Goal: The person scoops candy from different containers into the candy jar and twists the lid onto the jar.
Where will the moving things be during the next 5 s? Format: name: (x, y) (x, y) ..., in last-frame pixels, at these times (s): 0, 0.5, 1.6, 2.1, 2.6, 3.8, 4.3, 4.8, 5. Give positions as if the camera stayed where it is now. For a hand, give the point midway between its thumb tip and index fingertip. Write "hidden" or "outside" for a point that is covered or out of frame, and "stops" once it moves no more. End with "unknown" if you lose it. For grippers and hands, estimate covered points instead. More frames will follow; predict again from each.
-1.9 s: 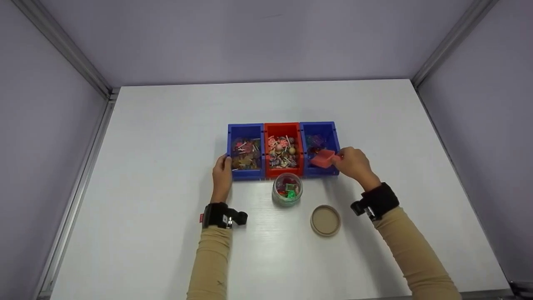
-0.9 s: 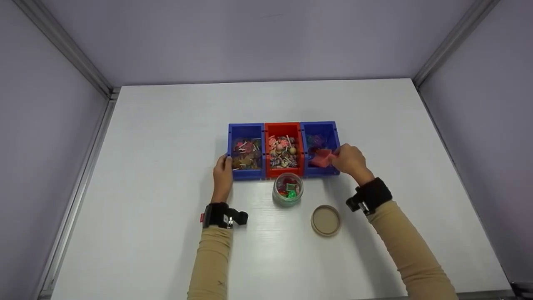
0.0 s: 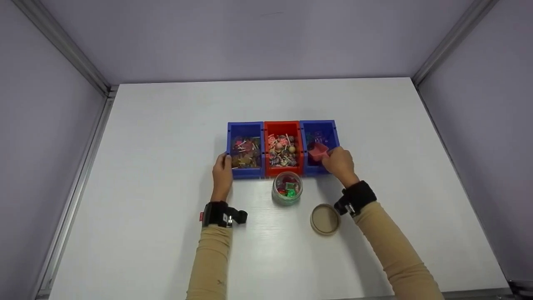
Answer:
pink plastic scoop: (318, 152) (317, 147) (319, 148) (320, 150) (322, 151) (326, 153) (325, 155) (323, 160) (319, 166)
right hand: (326, 159) (322, 156) (323, 153) (326, 157) (328, 159) (335, 163) (336, 164) (335, 170) (332, 174)

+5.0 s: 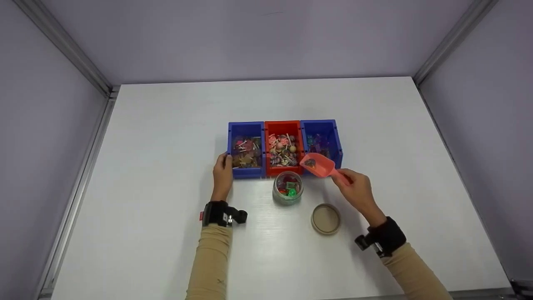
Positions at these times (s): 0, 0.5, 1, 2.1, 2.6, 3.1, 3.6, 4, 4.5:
pink plastic scoop: (320, 166) (313, 183) (313, 185) (310, 184) (308, 182) (307, 183) (322, 176) (331, 167) (330, 161)
right hand: (333, 174) (329, 186) (330, 189) (323, 186) (321, 184) (321, 184) (337, 180) (346, 170) (343, 159)

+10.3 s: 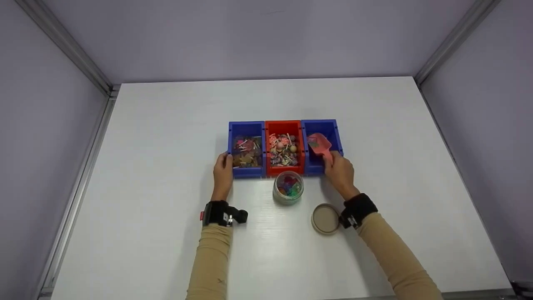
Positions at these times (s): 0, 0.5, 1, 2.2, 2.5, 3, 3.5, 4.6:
pink plastic scoop: (321, 145) (321, 146) (325, 150) (315, 175) stops
right hand: (326, 155) (328, 157) (333, 161) (330, 180) stops

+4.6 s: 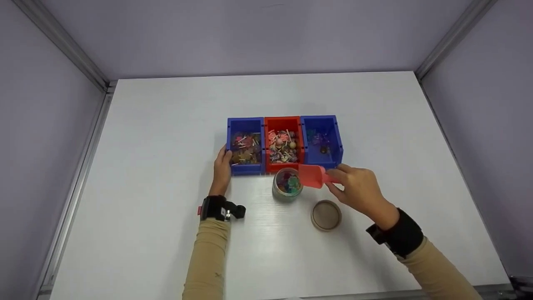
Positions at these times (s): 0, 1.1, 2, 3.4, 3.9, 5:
pink plastic scoop: (313, 176) (331, 168) (327, 153) (322, 154) (320, 152) (323, 143)
right hand: (327, 178) (346, 174) (340, 152) (329, 150) stops

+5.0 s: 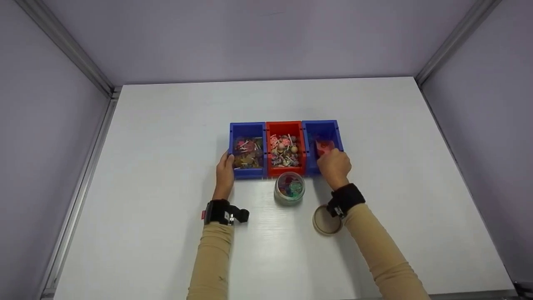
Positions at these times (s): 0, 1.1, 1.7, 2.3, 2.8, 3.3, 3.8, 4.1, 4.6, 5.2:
pink plastic scoop: (325, 148) (325, 147) (326, 146) (327, 144) (328, 146) (332, 146) (334, 148) (332, 154) (328, 163) (324, 174)
right hand: (329, 157) (327, 159) (328, 161) (330, 160) (334, 159) (340, 161) (343, 163) (343, 168) (343, 175) (341, 182)

